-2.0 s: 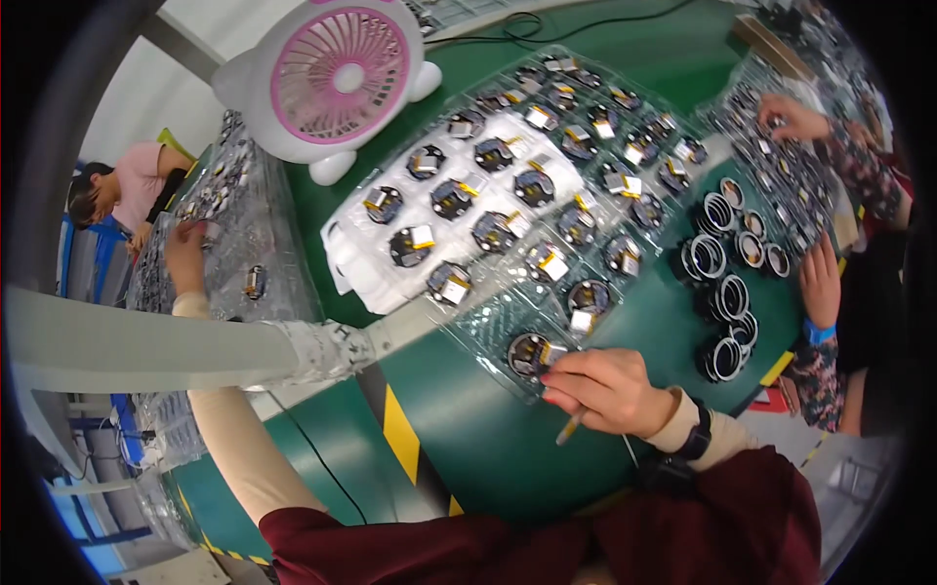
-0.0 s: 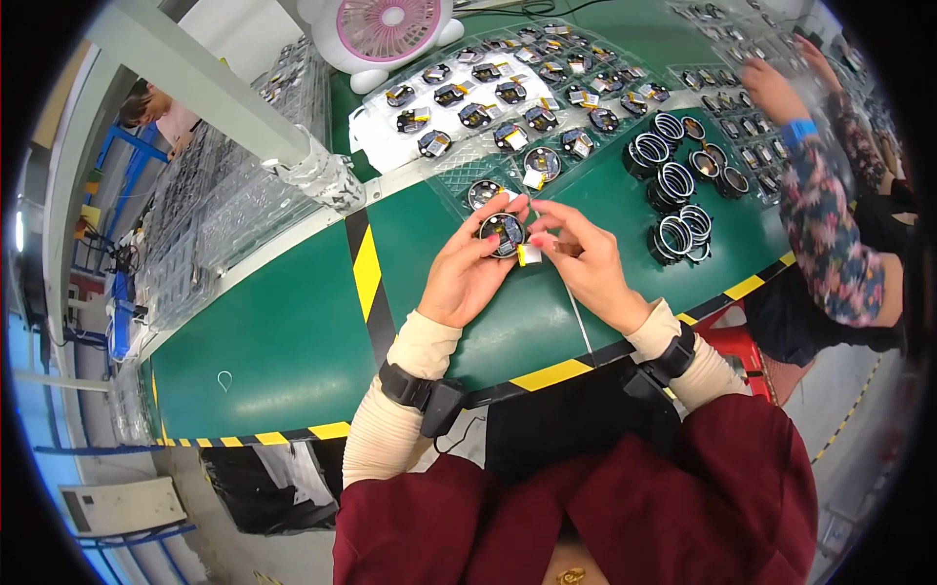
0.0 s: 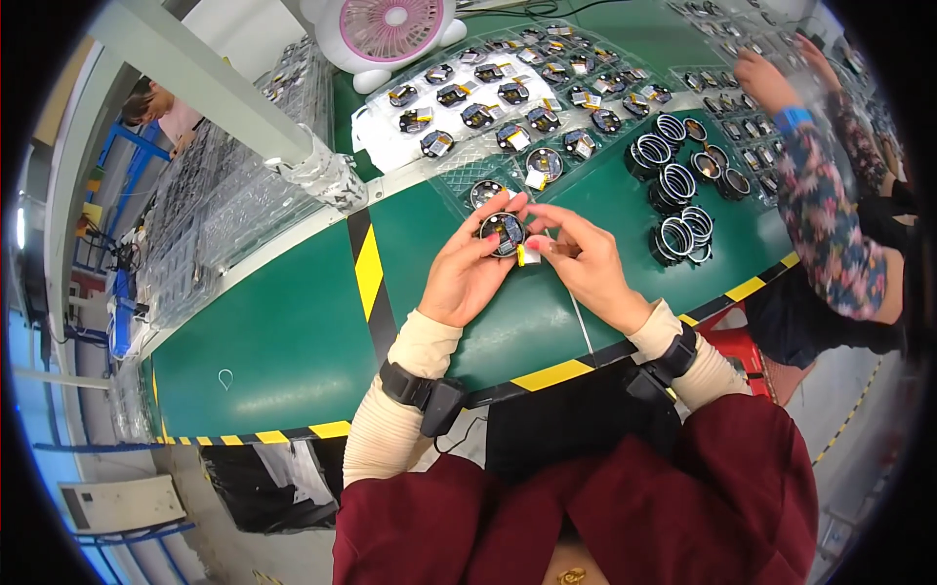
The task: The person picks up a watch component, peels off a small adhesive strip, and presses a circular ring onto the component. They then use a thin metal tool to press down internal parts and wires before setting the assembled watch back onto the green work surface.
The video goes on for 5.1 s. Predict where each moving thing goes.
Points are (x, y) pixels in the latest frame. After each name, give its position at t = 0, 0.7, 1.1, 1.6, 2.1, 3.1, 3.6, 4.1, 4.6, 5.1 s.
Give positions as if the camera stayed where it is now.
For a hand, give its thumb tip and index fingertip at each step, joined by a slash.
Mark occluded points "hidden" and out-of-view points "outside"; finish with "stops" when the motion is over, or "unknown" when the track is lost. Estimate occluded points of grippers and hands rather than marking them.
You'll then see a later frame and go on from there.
round watch assembly with silver battery: (502, 235) (460, 216) (475, 205) (484, 216) (490, 220) (470, 166) stops
thin metal tweezers: (539, 219) hidden hidden (538, 187) (541, 196) (497, 286) (495, 301) (486, 316) (486, 314) (511, 211)
left hand: (496, 236)/(507, 196) (439, 207)/(468, 184) (457, 210)/(480, 188) (471, 215)/(490, 192) (480, 219)/(495, 190) (458, 151)/(457, 147) (329, 157)/(329, 156) (282, 163)/(276, 149) (243, 157)/(241, 156) (464, 240)/(461, 226)
right hand: (544, 245)/(531, 216) (502, 230)/(483, 209) (500, 229)/(483, 217) (505, 193)/(498, 185) (522, 206)/(517, 189) (492, 269)/(476, 258) (496, 282)/(476, 270) (488, 291)/(466, 280) (490, 290)/(467, 279) (482, 227)/(465, 224)

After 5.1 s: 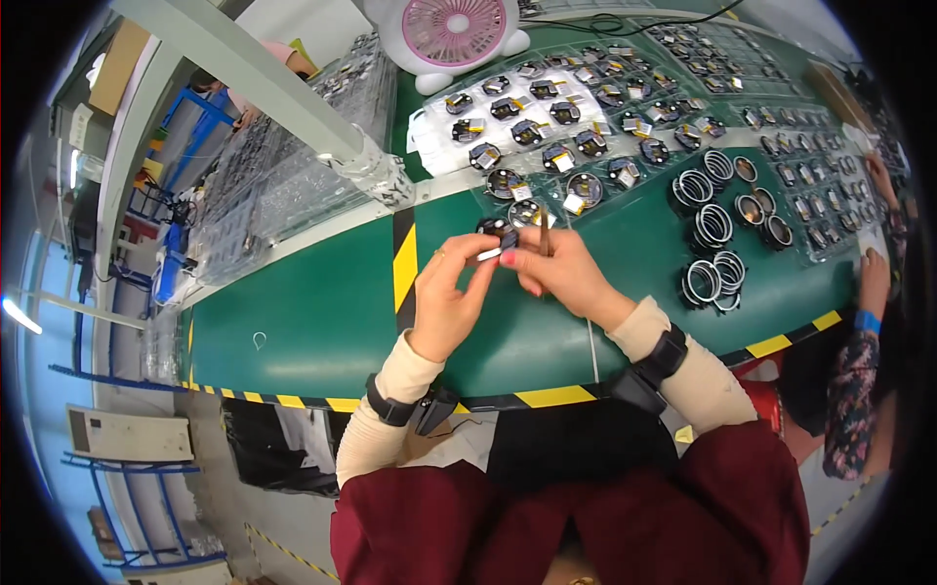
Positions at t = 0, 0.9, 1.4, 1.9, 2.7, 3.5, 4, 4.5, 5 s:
black watch component with circuit board and battery: (498, 237) (503, 237) (516, 242) (525, 243) (510, 231) (517, 238) (509, 252) (511, 252) (501, 267)
black watch case ring: hidden hidden hidden hidden hidden hidden (706, 284) (703, 282) (508, 252)
thin white adhesive ring strip: hidden hidden hidden hidden hidden hidden (707, 281) (704, 280) (510, 250)
thin metal tweezers: (545, 237) (554, 235) (561, 230) (566, 228) (557, 237) (628, 296) (672, 338) (704, 309) (549, 284)
left hand: (495, 259)/(494, 246) (495, 233)/(499, 220) (509, 243)/(508, 224) (514, 245)/(520, 220) (499, 233)/(506, 215) (517, 247)/(516, 227) (510, 244)/(515, 240) (506, 244)/(525, 237) (481, 229)/(535, 235)
right hand: (514, 249)/(500, 243) (525, 235)/(517, 223) (534, 227)/(522, 223) (537, 226)/(525, 222) (529, 244)/(526, 219) (539, 237)/(535, 225) (673, 317)/(678, 304) (714, 313)/(709, 295) (547, 258)/(526, 256)

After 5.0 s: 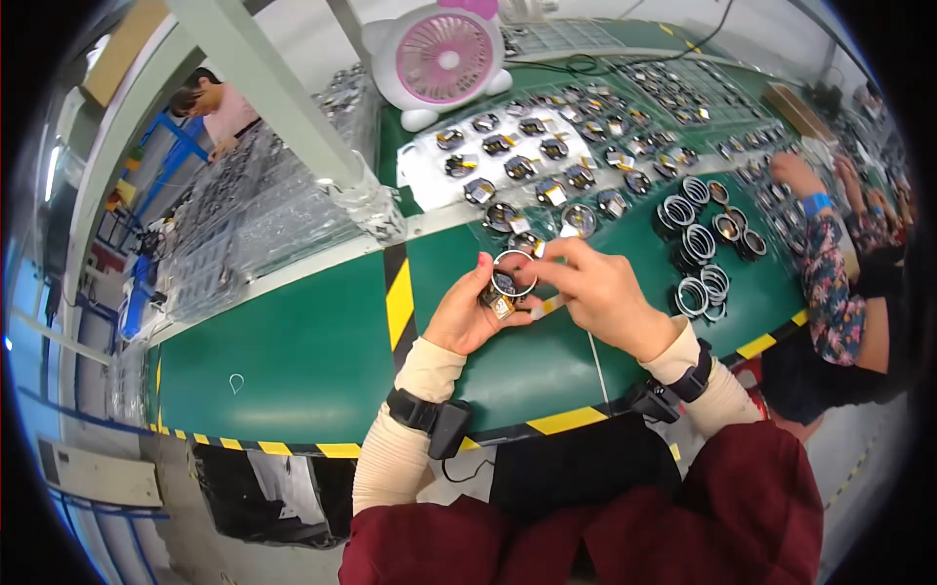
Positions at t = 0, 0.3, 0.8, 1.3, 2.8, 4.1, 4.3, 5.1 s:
black watch component with circuit board and battery: (499, 292) (488, 274) (488, 277) (458, 265) (424, 254) (446, 258) (458, 258) (481, 274)
black watch case ring: (514, 273) (518, 265) (517, 264) (466, 237) (414, 225) (443, 229) (454, 232) (480, 239)
thin white adhesive ring strip: (514, 272) (517, 264) (515, 263) hidden (495, 317) stops
thin metal tweezers: (553, 303) (547, 265) (536, 274) (570, 245) (504, 217) (515, 257) stops
left hand: (481, 254)/(530, 260) (494, 269)/(509, 235) (513, 289)/(513, 244) (449, 245)/(464, 221) (386, 234)/(419, 224) (409, 234)/(445, 222) (419, 238)/(459, 223) (442, 240)/(485, 227)
right hand: (549, 278)/(531, 276) (518, 279)/(502, 277) (518, 288)/(515, 284) (552, 249)/(552, 247) (510, 214)/(503, 199) (492, 258)/(489, 245) stops

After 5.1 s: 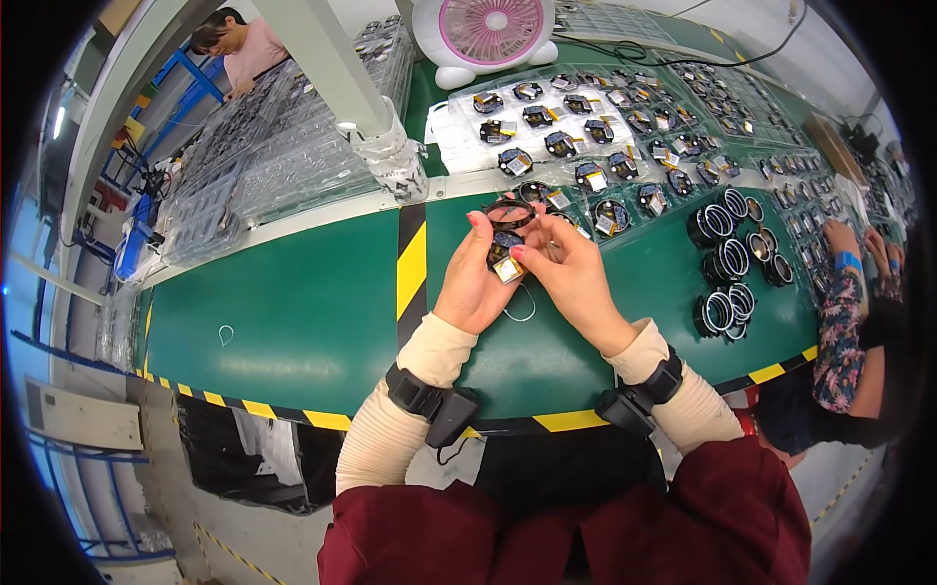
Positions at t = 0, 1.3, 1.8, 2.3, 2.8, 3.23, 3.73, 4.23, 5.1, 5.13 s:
black watch component with circuit board and battery: (505, 253) (529, 243) (515, 226) (560, 198) (553, 204) (540, 221) (528, 233) (523, 240) stops
black watch case ring: (509, 215) (488, 240) (490, 255) (503, 242) (512, 229) (529, 235) (527, 233) (521, 240) stops
thin metal tweezers: (550, 246) (577, 228) (569, 220) (583, 221) (583, 230) (576, 251) (551, 275) (542, 295) (536, 305) (536, 305)
left hand: (468, 210)/(515, 203) (517, 235)/(519, 224) (496, 221)/(507, 218) (472, 206)/(515, 209) (479, 215)/(515, 199) (510, 232)/(530, 204) (507, 246)/(525, 200) (499, 257)/(519, 203) (503, 266)/(517, 205) (503, 266)/(517, 206)
right hand: (517, 245)/(520, 226) (551, 219)/(541, 222) (543, 237)/(532, 208) (567, 212)/(547, 182) (566, 218)/(551, 188) (541, 244)/(554, 210) (537, 257)/(540, 231) (527, 276)/(534, 243) stops

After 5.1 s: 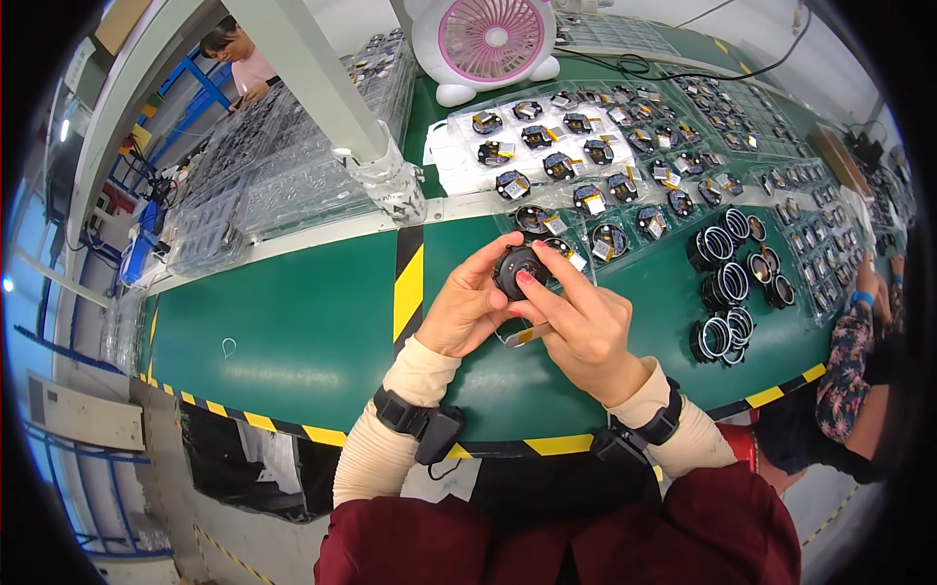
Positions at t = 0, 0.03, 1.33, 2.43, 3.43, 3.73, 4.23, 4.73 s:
black watch component with circuit board and battery: (520, 272) (520, 272) (530, 261) (510, 253) (511, 268) (505, 265) (505, 268) (648, 172)
black watch case ring: (518, 272) (519, 272) (530, 258) (510, 253) (511, 267) (505, 263) (505, 266) (648, 171)
thin metal tweezers: (530, 333) (530, 333) (581, 261) (584, 243) (566, 262) (565, 269) (567, 272) (700, 180)
left hand: (497, 295)/(515, 230) (497, 295)/(515, 231) (516, 275)/(517, 236) (496, 261)/(503, 230) (500, 264)/(507, 264) (496, 264)/(505, 260) (494, 266)/(503, 258) (488, 247)/(484, 224)
right hand: (522, 305)/(533, 277) (522, 305)/(533, 277) (541, 271)/(546, 238) (548, 261)/(544, 233) (533, 273)/(526, 249) (530, 273)/(523, 249) (531, 276)/(527, 253) (664, 178)/(669, 168)

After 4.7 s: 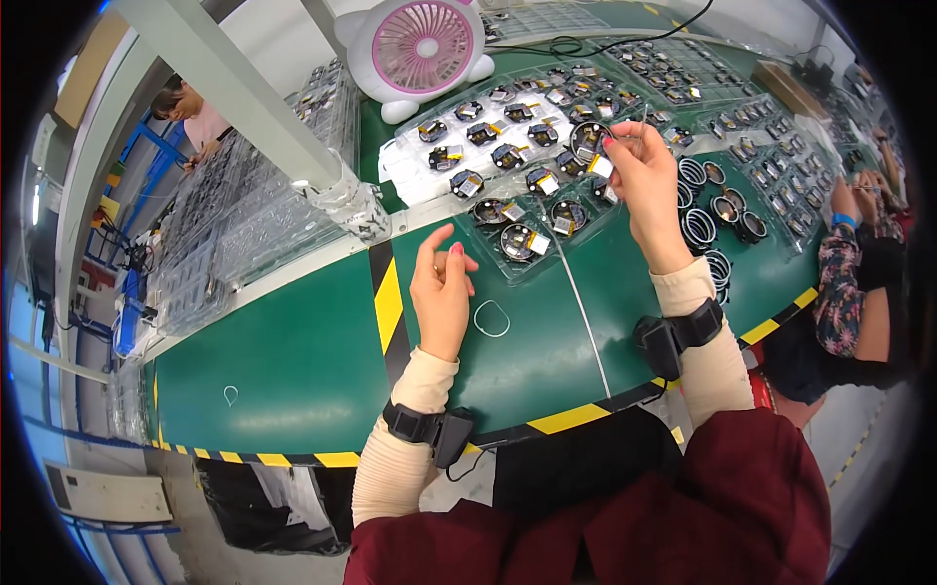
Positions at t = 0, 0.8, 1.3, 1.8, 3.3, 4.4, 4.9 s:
black watch component with circuit board and battery: (590, 143) (587, 318) (587, 319) (580, 324) (567, 335) (563, 336) (573, 345)
black watch case ring: (590, 142) (585, 318) (587, 319) (580, 324) (567, 335) (563, 336) (573, 345)
thin metal tweezers: (641, 139) (618, 293) (613, 290) (606, 292) (589, 302) (584, 305) (592, 309)
left hand: (453, 247)/(446, 227) (455, 254)/(457, 242) (444, 244)/(445, 232) (480, 221)/(477, 213) (420, 273)/(408, 274) (412, 274)/(403, 275) (423, 272)/(412, 273)
right hand: (606, 145)/(610, 134) (597, 310)/(594, 302) (598, 310)/(594, 301) (593, 314)/(590, 305) (578, 324)/(574, 314) (577, 324)/(574, 313) (585, 329)/(583, 323)

